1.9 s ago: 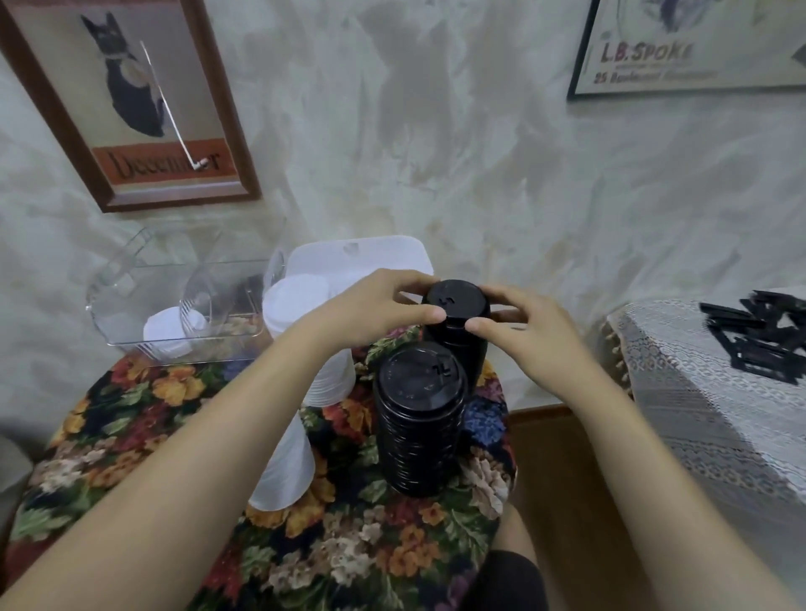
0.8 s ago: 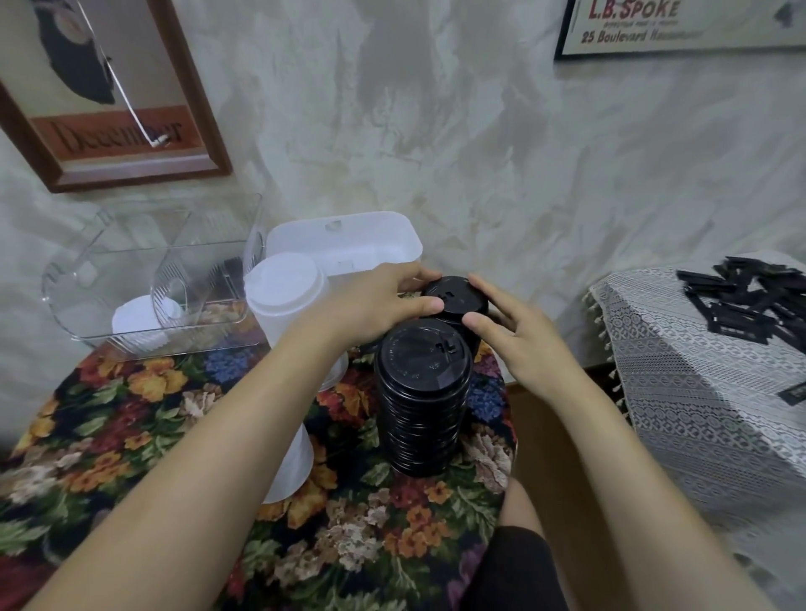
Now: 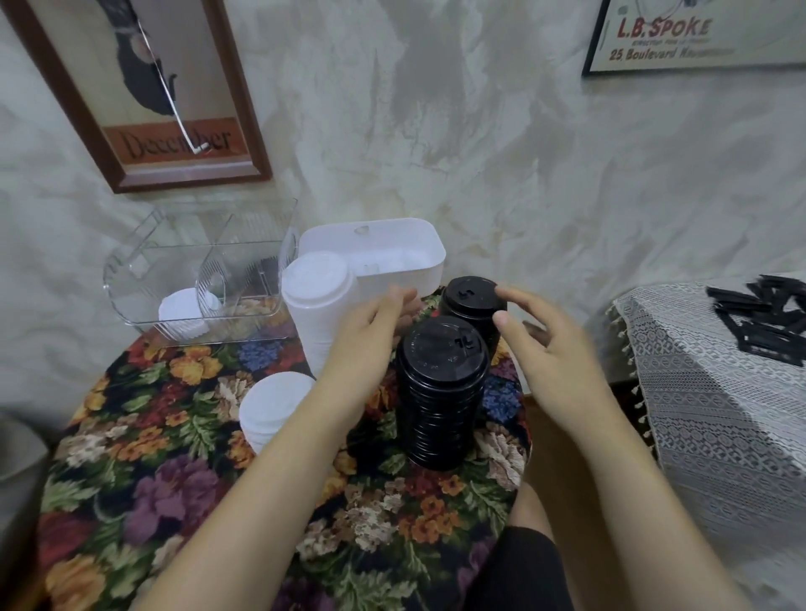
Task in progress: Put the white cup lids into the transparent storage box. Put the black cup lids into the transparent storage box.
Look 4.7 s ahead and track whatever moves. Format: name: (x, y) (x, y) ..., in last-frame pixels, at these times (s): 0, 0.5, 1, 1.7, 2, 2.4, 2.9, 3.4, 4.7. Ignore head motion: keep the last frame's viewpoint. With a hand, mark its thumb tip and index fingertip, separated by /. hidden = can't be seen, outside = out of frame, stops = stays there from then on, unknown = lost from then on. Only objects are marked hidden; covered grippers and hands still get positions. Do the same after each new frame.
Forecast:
tall stack of large black cup lids: (441, 391) (441, 391) (426, 401) (425, 405) (419, 398) (418, 398) (425, 379) (314, 281) (151, 120)
left hand: (400, 284)/(419, 286) (404, 361)/(415, 359) (387, 380)/(402, 385) (382, 389)/(397, 377) (423, 471)/(385, 391) (413, 483)/(380, 383) (413, 465)/(380, 366) (304, 389)/(272, 283) (124, 169)/(122, 120)
right hand: (498, 311)/(491, 285) (487, 348)/(451, 347) (462, 358)/(430, 360) (422, 438)/(430, 365) (420, 469)/(445, 367) (424, 479)/(450, 374) (433, 468)/(451, 361) (322, 394)/(335, 277) (170, 133)/(164, 88)

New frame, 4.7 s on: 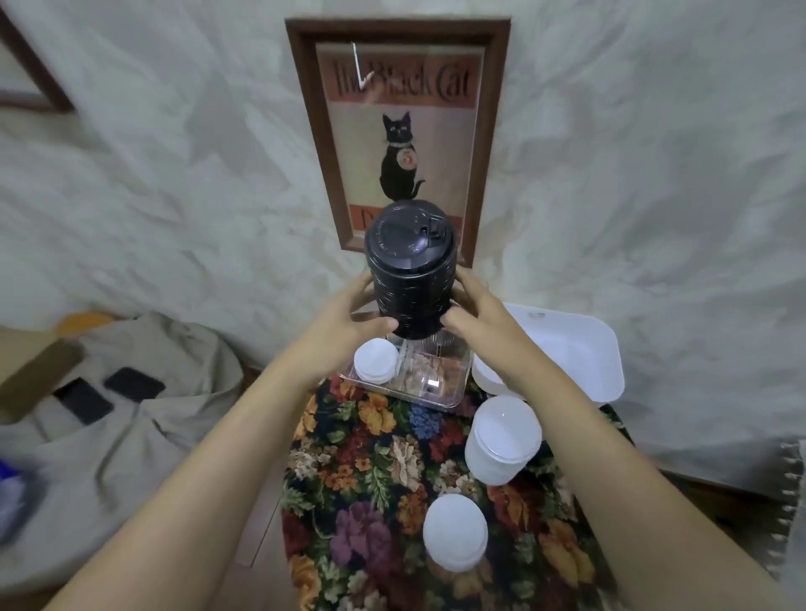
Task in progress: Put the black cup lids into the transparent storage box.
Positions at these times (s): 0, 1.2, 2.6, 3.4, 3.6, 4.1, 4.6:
tall stack of large black cup lids: (412, 267) (447, 276) (449, 289) (451, 305) stops
left hand: (389, 324)/(392, 270) (434, 246)/(447, 256) (439, 267)/(445, 268) (442, 295)/(436, 269) (442, 295)/(438, 265) (439, 302)/(441, 268) (438, 309)/(434, 266)
right hand: (434, 312)/(434, 256) (465, 238)/(456, 249) (465, 256)/(457, 265) (446, 308)/(470, 277) (447, 309)/(472, 276) (452, 314)/(475, 277) (456, 319)/(485, 276)

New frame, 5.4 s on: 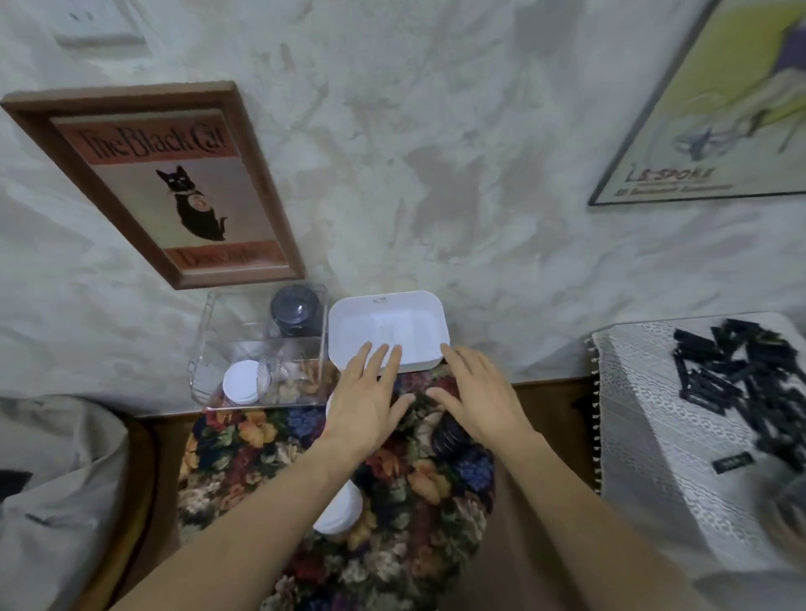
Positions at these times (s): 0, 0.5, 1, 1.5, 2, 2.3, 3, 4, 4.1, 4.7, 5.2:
short stack of small black cup lids: (450, 435) (450, 435) (461, 430) (460, 429) (458, 422) (463, 388) (313, 313) (218, 296) (220, 299) (235, 313) (239, 318)
left hand: (412, 388)/(391, 346) (461, 438)/(438, 401) (458, 422)/(440, 423) (460, 416)/(438, 422) (459, 410)/(436, 416) (477, 403)/(441, 382) (298, 307)/(306, 314) (195, 288)/(209, 288) (198, 291)/(212, 290) (212, 308)/(211, 296) (218, 328)/(217, 302)
right hand: (431, 382)/(447, 339) (473, 432)/(479, 398) (464, 414)/(466, 406) (466, 413)/(463, 411) (463, 413)/(460, 405) (468, 383)/(460, 375) (312, 293)/(311, 300) (205, 289)/(225, 289) (202, 288)/(230, 294) (227, 327)/(246, 295) (237, 328)/(250, 296)

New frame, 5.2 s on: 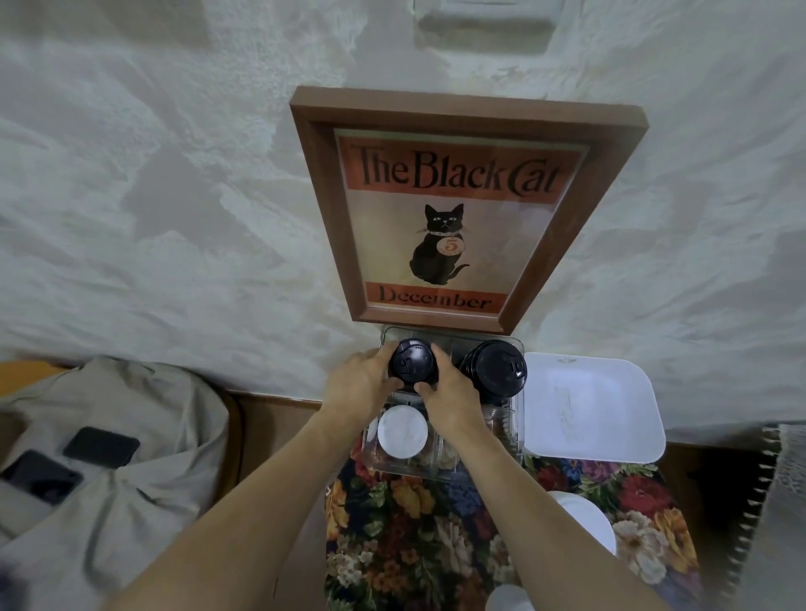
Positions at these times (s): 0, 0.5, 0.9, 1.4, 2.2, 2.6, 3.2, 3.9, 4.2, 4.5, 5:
tall stack of white cup lids: (587, 523) (587, 523) (587, 523) (587, 523) (587, 523) (575, 540) (569, 528) (595, 543) (587, 536) (599, 531) (586, 524)
left hand: (397, 378)/(395, 342) (403, 377)/(391, 341) (396, 381)/(388, 341) (412, 451)/(400, 410) (573, 567)/(552, 521) (568, 539)/(536, 517) (566, 519)/(531, 503) (579, 550)/(546, 507) (585, 523)/(556, 506) (606, 518)/(560, 501) (580, 505)/(557, 504)
right hand: (419, 381)/(434, 340) (424, 379)/(436, 342) (415, 385)/(431, 343) (445, 457)/(442, 409) (606, 578)/(599, 514) (586, 528)/(597, 503) (586, 525)/(564, 505) (615, 544)/(587, 501) (607, 522)/(583, 500) (625, 517)/(596, 495) (609, 509)/(580, 494)

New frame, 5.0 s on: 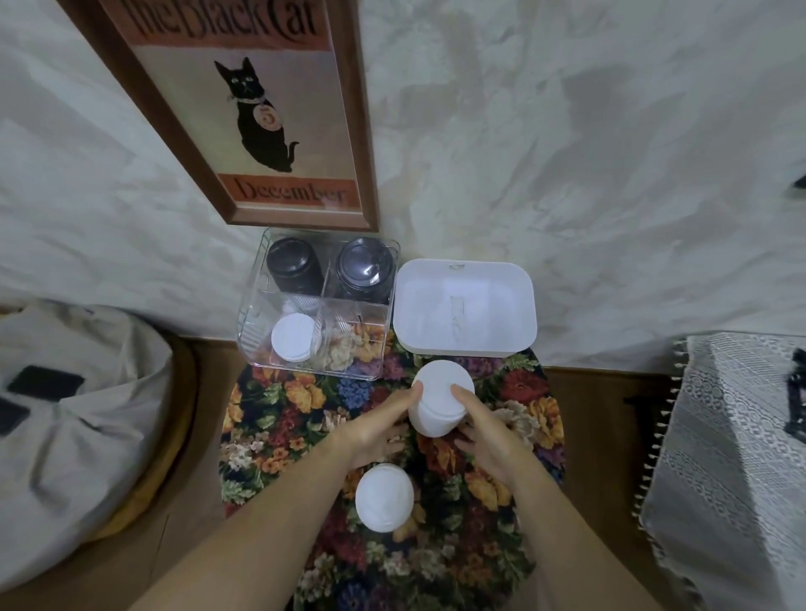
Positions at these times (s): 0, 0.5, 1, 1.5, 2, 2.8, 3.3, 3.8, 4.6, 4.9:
tall stack of white cup lids: (440, 398) (436, 395) (363, 391) (262, 297) (267, 293) (267, 312) (278, 319) (280, 322) stops
left hand: (424, 375)/(424, 388) (421, 377)/(420, 383) (330, 377)/(349, 377) (193, 276)/(248, 286) (221, 273)/(261, 279) (230, 298)/(260, 307) (250, 309)/(266, 320) (240, 302)/(259, 333) (254, 332)/(241, 286) (255, 337)/(240, 290)
right hand: (450, 377)/(449, 380) (445, 381)/(441, 379) (364, 382)/(363, 369) (243, 281)/(260, 282) (242, 269)/(267, 278) (250, 291)/(274, 297) (265, 305)/(291, 311) (259, 304)/(300, 319) (263, 338)/(289, 292) (272, 349)/(296, 290)

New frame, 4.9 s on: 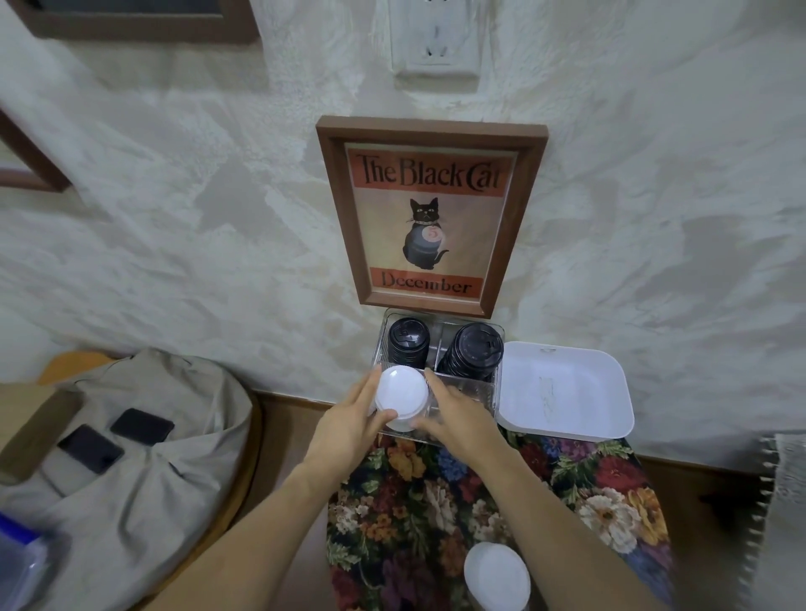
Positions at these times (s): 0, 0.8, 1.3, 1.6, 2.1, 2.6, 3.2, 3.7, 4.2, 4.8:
short stack of white cup lids: (496, 577) (496, 577) (496, 577) (493, 573) (489, 573) (489, 536) (480, 438) (457, 414) (460, 410) (459, 420)
left hand: (395, 407)/(381, 364) (467, 571)/(448, 506) (496, 602)/(471, 551) (495, 596)/(474, 554) (502, 570)/(475, 560) (508, 542)/(481, 527) (492, 435)/(472, 423) (461, 409)/(459, 403) (466, 400)/(473, 403) (457, 427)/(444, 401)
right hand: (409, 419)/(426, 366) (499, 571)/(500, 521) (514, 595)/(506, 540) (510, 585)/(505, 543) (497, 572)/(501, 553) (498, 534)/(497, 513) (492, 444)/(488, 424) (466, 411)/(467, 399) (466, 403)/(465, 395) (475, 403)/(474, 391)

